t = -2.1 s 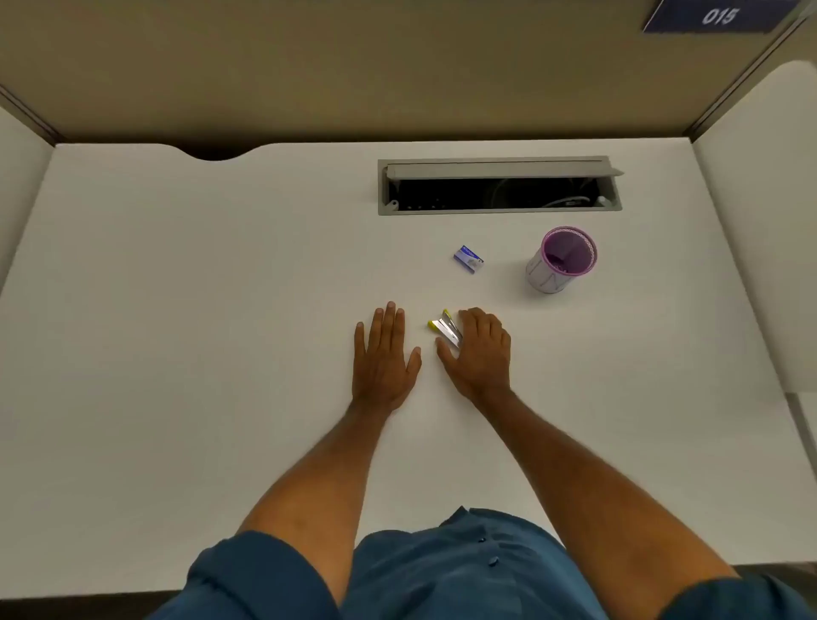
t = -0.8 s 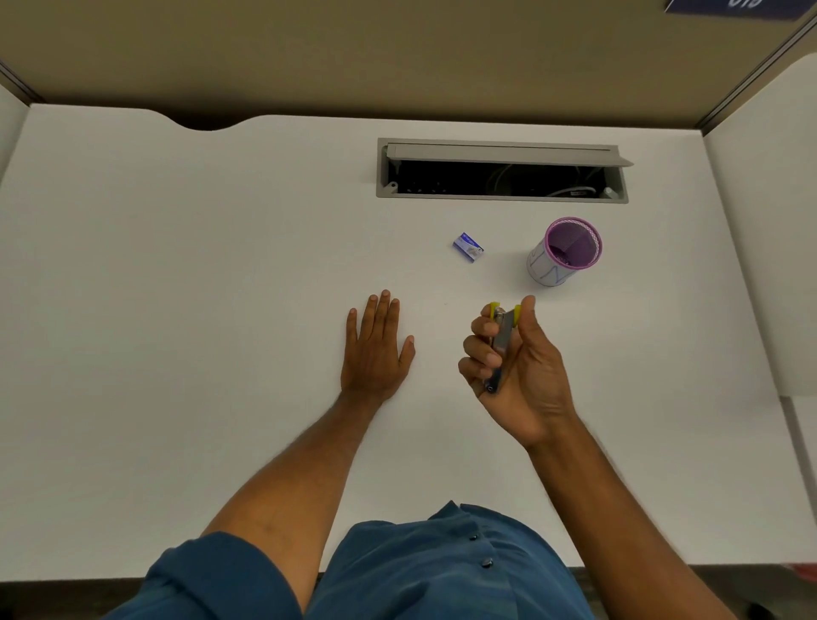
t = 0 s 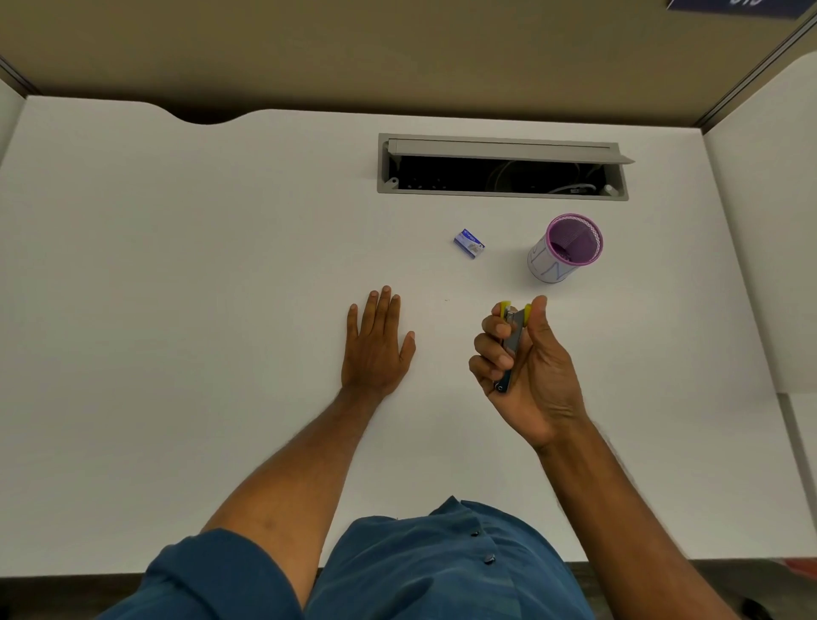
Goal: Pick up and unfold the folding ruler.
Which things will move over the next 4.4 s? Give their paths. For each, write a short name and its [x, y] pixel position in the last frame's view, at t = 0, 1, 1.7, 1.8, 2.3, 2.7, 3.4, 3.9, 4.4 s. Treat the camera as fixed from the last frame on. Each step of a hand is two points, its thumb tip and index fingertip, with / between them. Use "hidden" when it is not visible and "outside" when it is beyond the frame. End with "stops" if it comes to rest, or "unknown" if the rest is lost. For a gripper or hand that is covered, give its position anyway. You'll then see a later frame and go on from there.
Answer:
metal stapler with yellow tips (folding ruler): [511, 344] [450, 356] [446, 353] [447, 348] [431, 342] [430, 359] [427, 349] [425, 350] [430, 370]
left hand: [407, 334]/[391, 299] [445, 334]/[469, 347] [439, 330]/[461, 336] [432, 325]/[459, 330] [416, 306]/[450, 314] [410, 304]/[436, 314] [413, 315]/[446, 316] [413, 317]/[437, 324] [426, 321]/[434, 322]
right hand: [533, 299]/[497, 314] [452, 339]/[441, 334] [441, 336]/[437, 331] [441, 331]/[438, 319] [449, 336]/[447, 335] [433, 382]/[442, 365] [424, 352]/[427, 319] [421, 356]/[423, 335] [441, 346]/[441, 349]

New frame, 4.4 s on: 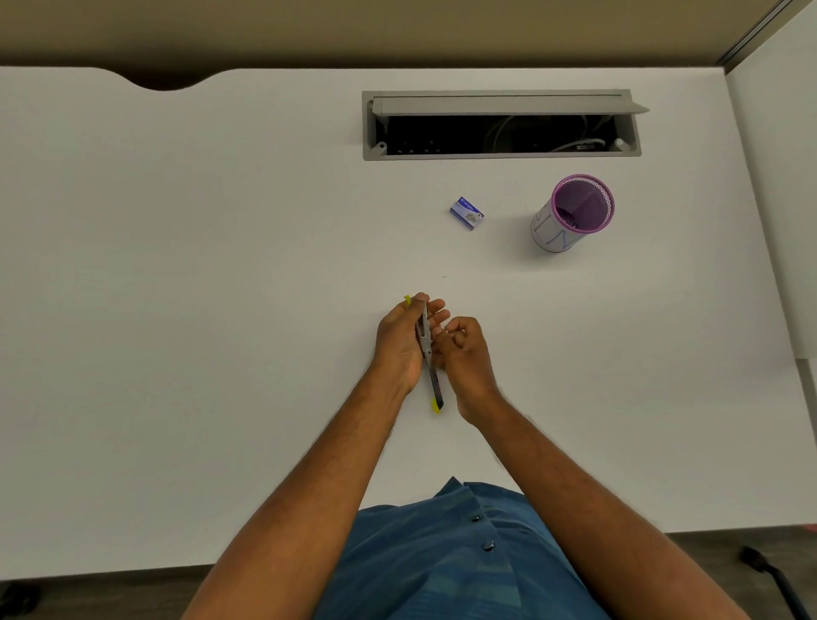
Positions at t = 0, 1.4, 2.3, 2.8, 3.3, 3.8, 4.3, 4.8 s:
metal stapler with yellow tips (folding ruler): [429, 353] [444, 338] [445, 340] [447, 333] [470, 348] [446, 336] stops
left hand: [423, 301]/[431, 301] [430, 280]/[436, 288] [425, 282]/[432, 304] [418, 284]/[435, 300] [401, 290]/[420, 296] [415, 298]/[427, 302] [420, 293]/[437, 297] [442, 304]/[444, 305]
right hand: [440, 327]/[440, 331] [441, 332]/[436, 322] [443, 335]/[435, 328] [447, 327]/[439, 321] [476, 339]/[458, 342] [443, 347]/[445, 341] [452, 343]/[450, 335] [440, 344]/[453, 327]

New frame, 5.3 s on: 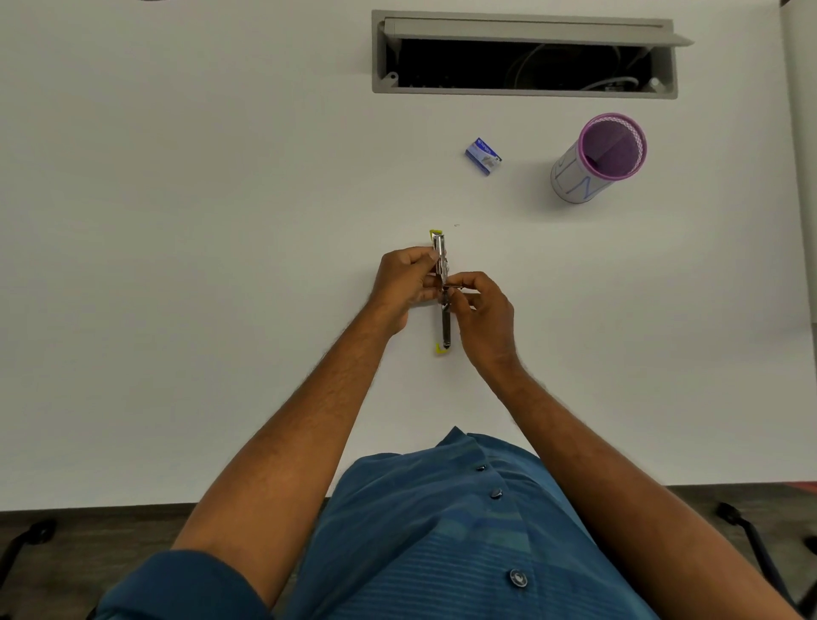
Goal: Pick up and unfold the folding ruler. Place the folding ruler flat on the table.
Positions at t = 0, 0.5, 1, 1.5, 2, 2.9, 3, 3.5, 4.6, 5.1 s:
metal stapler with yellow tips (folding ruler): [443, 291] [434, 290] [431, 279] stops
tiny loose staples: [461, 274] [461, 274] [461, 274] [461, 274] [461, 274] [463, 228] [457, 219] [452, 230] hidden hidden
left hand: [433, 258]/[444, 259] [412, 251]/[418, 248] [397, 276]/[397, 254] [405, 275]/[400, 244] [409, 274]/[401, 240] [409, 276]/[401, 242] [409, 275]/[402, 242] [409, 275]/[401, 241] [403, 254]/[402, 236] [590, 199]/[554, 144]
right hand: [459, 292]/[453, 281] [452, 283]/[437, 282] [443, 285]/[437, 263] [482, 307]/[478, 296] [461, 280]/[467, 255] [469, 238]/[467, 226] [462, 237]/[465, 217] [462, 228]/[458, 229] [515, 238]/[512, 235] [628, 148]/[615, 141]

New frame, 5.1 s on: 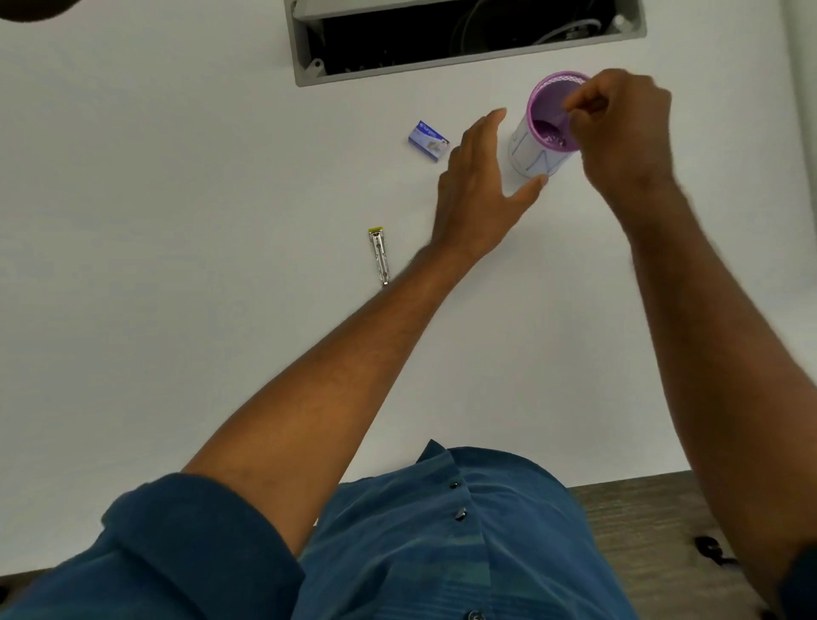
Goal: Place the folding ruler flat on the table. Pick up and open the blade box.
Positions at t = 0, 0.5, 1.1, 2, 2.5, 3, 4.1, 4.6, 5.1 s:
small blue and white box: [429, 141] [429, 141] [429, 141] [429, 141] [429, 141] [429, 146] [440, 274] [414, 302] [409, 308]
left hand: [545, 178]/[498, 120] [571, 143]/[528, 89] [565, 153]/[527, 107] [353, 240]/[337, 208] [353, 241]/[337, 209] [351, 240]/[336, 210] [355, 265]/[371, 251] [378, 279]/[424, 264] [373, 278]/[425, 286]
right hand: [582, 113]/[568, 106] [562, 110]/[544, 110] [571, 91]/[553, 93] [434, 208]/[452, 172] [431, 158]/[447, 122] [438, 167]/[442, 140] [442, 297]/[457, 266] [418, 336]/[427, 294] [420, 335]/[426, 310]

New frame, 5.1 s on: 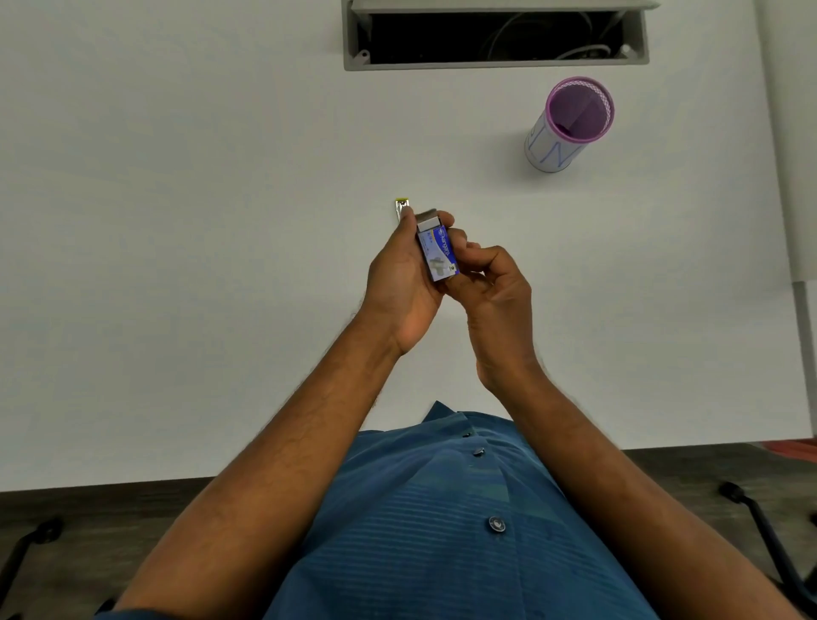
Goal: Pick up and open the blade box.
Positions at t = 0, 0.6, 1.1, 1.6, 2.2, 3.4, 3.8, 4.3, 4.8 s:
small blue and white box: [437, 249] [441, 282] [441, 289] [441, 284] stops
left hand: [409, 217]/[454, 228] [416, 237]/[453, 249] [417, 247]/[453, 264] [418, 241]/[454, 263] [418, 240]/[456, 260] [425, 237]/[461, 269] [421, 237]/[463, 258] stops
right hand: [445, 270]/[453, 250] [445, 255]/[441, 237] [440, 261]/[435, 248] [446, 248]/[438, 247] [454, 241]/[441, 245] [445, 247]/[438, 239] [444, 248]/[434, 242] [444, 249]/[434, 244] [447, 246]/[441, 241]

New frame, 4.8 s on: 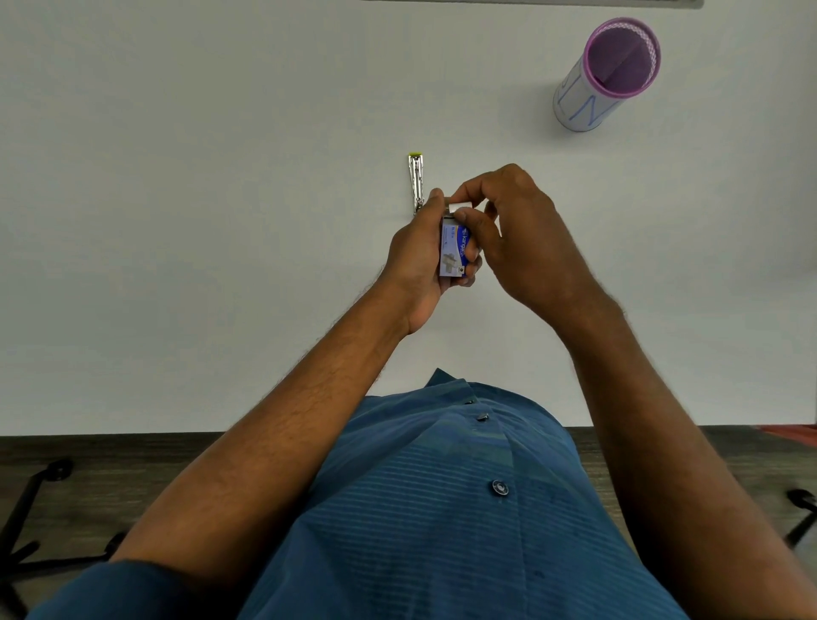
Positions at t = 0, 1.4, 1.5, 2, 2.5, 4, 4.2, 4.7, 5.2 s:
small blue and white box: [454, 244] [446, 240] [446, 240] [448, 246] [444, 245] [446, 241] [446, 229] [445, 217] [446, 221]
short silver strip of staples: [460, 207] [491, 267] stops
left hand: [435, 196]/[477, 223] [430, 193]/[469, 226] [430, 193]/[468, 226] [431, 196]/[467, 216] [431, 191]/[470, 225] [443, 206]/[465, 217] [441, 191]/[461, 203] [437, 164]/[464, 203] [428, 160]/[459, 210]
right hand: [465, 207]/[458, 201] [495, 257]/[502, 247] [504, 227]/[505, 224] [460, 205]/[460, 201] [462, 214]/[460, 207] [459, 211]/[458, 207] [460, 198]/[458, 192] [456, 181]/[453, 182] [459, 185]/[456, 190]

